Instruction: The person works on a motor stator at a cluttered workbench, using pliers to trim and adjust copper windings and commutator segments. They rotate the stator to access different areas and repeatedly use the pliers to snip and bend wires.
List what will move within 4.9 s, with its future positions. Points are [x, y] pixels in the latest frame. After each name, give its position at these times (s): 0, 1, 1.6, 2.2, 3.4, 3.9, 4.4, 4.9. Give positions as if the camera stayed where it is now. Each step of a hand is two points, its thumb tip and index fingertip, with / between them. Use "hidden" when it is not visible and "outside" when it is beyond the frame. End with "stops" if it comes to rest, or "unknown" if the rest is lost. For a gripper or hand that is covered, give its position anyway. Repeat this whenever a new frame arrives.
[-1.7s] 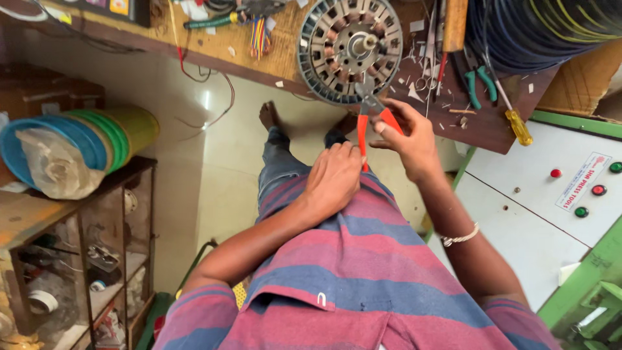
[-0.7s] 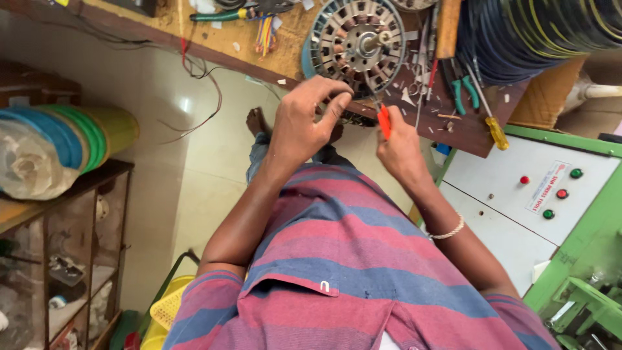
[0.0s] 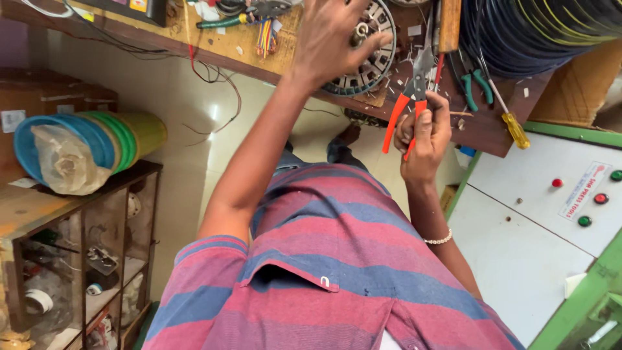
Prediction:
orange-handled cutting pliers: [415, 92] [373, 103] [369, 99] [373, 91] [368, 103] [378, 114] [434, 103] [416, 85]
round motor stator with copper windings: hidden [368, 35] [362, 44] [355, 42] [355, 42] [355, 54] [352, 47] [348, 38]
right hand: [428, 110]/[422, 96] [394, 118]/[385, 107] [387, 109]/[387, 94] [401, 109]/[386, 94] [365, 124]/[362, 135] [374, 129]/[377, 124] [436, 119]/[421, 116] [424, 102]/[402, 104]

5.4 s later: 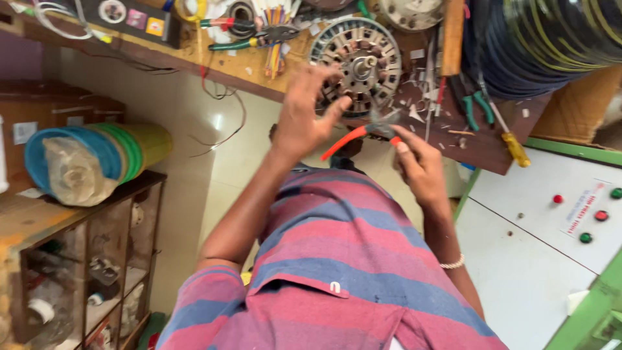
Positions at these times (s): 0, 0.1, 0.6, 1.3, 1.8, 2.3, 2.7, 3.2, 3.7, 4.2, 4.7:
orange-handled cutting pliers: [380, 130] [369, 130] [367, 121] [364, 112] [372, 113] [376, 123] [385, 129] [410, 124] [427, 98] [394, 119] [375, 123]
round motor stator with copper windings: [356, 68] [354, 68] [352, 74] [351, 61] [351, 61] [351, 61] [354, 73] [355, 81] [363, 64] [363, 64] [362, 69]
left hand: [349, 105]/[338, 76] [359, 90]/[349, 50] [386, 67]/[379, 41] [331, 103]/[320, 101] [367, 155]/[356, 165] [348, 126]/[349, 123] [389, 72]/[362, 30] [385, 79]/[377, 49] [403, 122]/[403, 122] [361, 101]/[347, 55] [378, 88]/[378, 36]
right hand: [398, 145]/[390, 128] [394, 142]/[385, 127] [390, 135]/[386, 116] [384, 134]/[374, 115] [382, 136]/[378, 116] [378, 142]/[366, 149] [379, 146]/[382, 141] [412, 135]/[403, 137] [431, 111]/[411, 114] [410, 137]/[409, 122] [394, 140]/[387, 128]

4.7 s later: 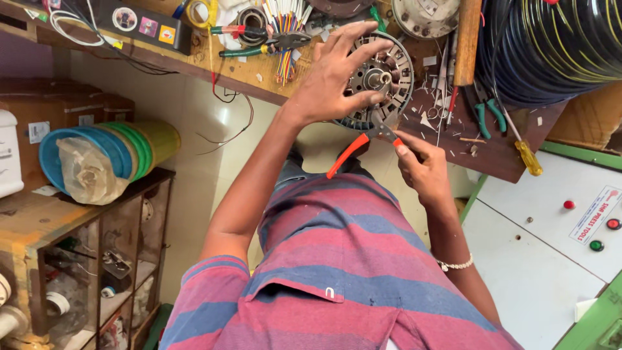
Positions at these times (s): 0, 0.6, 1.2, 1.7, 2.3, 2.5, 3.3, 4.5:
orange-handled cutting pliers: [380, 132] [376, 130] [375, 119] [378, 122] [392, 122] [397, 132] [445, 123] [390, 140]
left hand: [384, 101]/[385, 46] [398, 92]/[388, 35] [362, 79]/[354, 49] [371, 174]/[362, 179] [338, 122]/[336, 113] [365, 103]/[353, 64] [390, 117]/[391, 110] [336, 79]/[337, 68]
right hand: [399, 151]/[392, 137] [391, 143]/[396, 118] [396, 136]/[385, 118] [393, 141]/[378, 131] [387, 145]/[383, 150] [385, 152]/[386, 146] [451, 149]/[445, 127] [407, 164]/[399, 150]

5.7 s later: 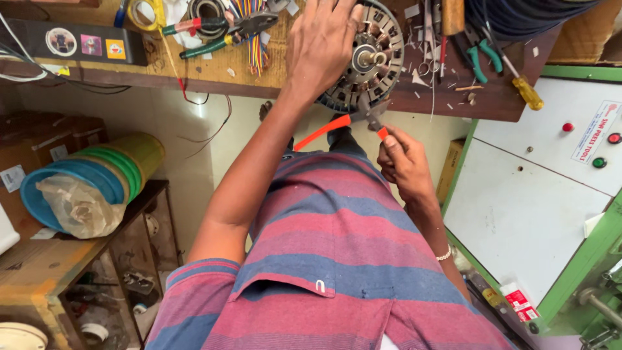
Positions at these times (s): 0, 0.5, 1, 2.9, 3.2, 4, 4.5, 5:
orange-handled cutting pliers: [368, 118] [378, 108] [365, 108] [395, 111] [399, 102] [349, 119] [346, 108] [349, 110]
round motor stator with copper windings: [357, 56] [371, 60] hidden hidden [331, 64] [330, 71] [329, 61] [332, 75]
left hand: [358, 13]/outside [361, 33]/[358, 31] unknown
right hand: [387, 137]/[373, 129] [399, 122]/[407, 98] [392, 121]/[378, 112] [412, 133]/[407, 113] [416, 128]/[412, 104] [374, 135]/[366, 116] [371, 124]/[365, 103] [378, 137]/[365, 112]

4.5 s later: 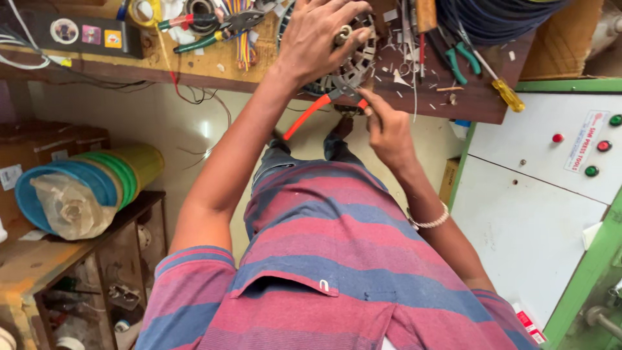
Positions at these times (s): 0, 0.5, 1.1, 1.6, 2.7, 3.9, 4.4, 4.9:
orange-handled cutting pliers: [343, 93] [346, 96] [348, 106] [371, 109] [411, 71] [363, 106] [350, 111] [346, 118]
left hand: [366, 33]/[363, 6] [317, 130]/[303, 127] [340, 137]/[335, 132] [324, 81]/[324, 67] [385, 120]/[382, 92] unknown
right hand: [366, 109]/[361, 89] [373, 120]/[361, 100] [363, 116]/[334, 127] [362, 127]/[364, 120] [416, 94]/[414, 83] [383, 130]/[373, 113] [373, 127]/[359, 124] [367, 126]/[353, 126]

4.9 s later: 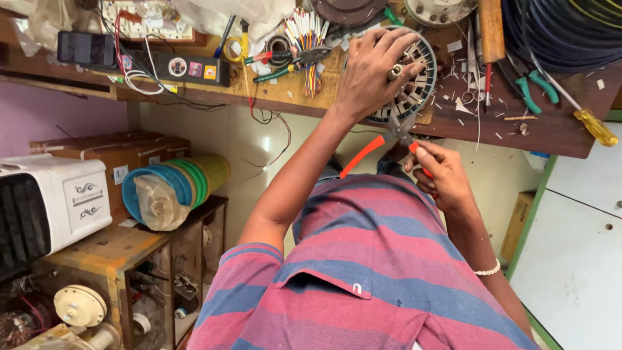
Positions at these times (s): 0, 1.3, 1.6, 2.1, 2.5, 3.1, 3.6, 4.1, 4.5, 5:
orange-handled cutting pliers: [399, 136] [406, 113] [402, 124] [404, 128] [413, 133] [444, 130] [434, 106] [408, 128] stops
left hand: [418, 63]/[414, 30] [380, 130]/[360, 122] [402, 174]/[392, 178] [358, 149]/[358, 145] [389, 109]/[375, 70] [417, 80]/[401, 46] [418, 132]/[420, 124] [400, 110]/[393, 68] [428, 80]/[428, 46] [415, 97]/[422, 23]
right hand: [420, 146]/[406, 144] [433, 131]/[417, 118] [419, 135]/[409, 125] [403, 149]/[389, 158] [403, 154]/[403, 153] [451, 147]/[449, 129] [451, 128]/[451, 107] [434, 148]/[425, 139] [433, 140]/[419, 136] [425, 144]/[418, 132]

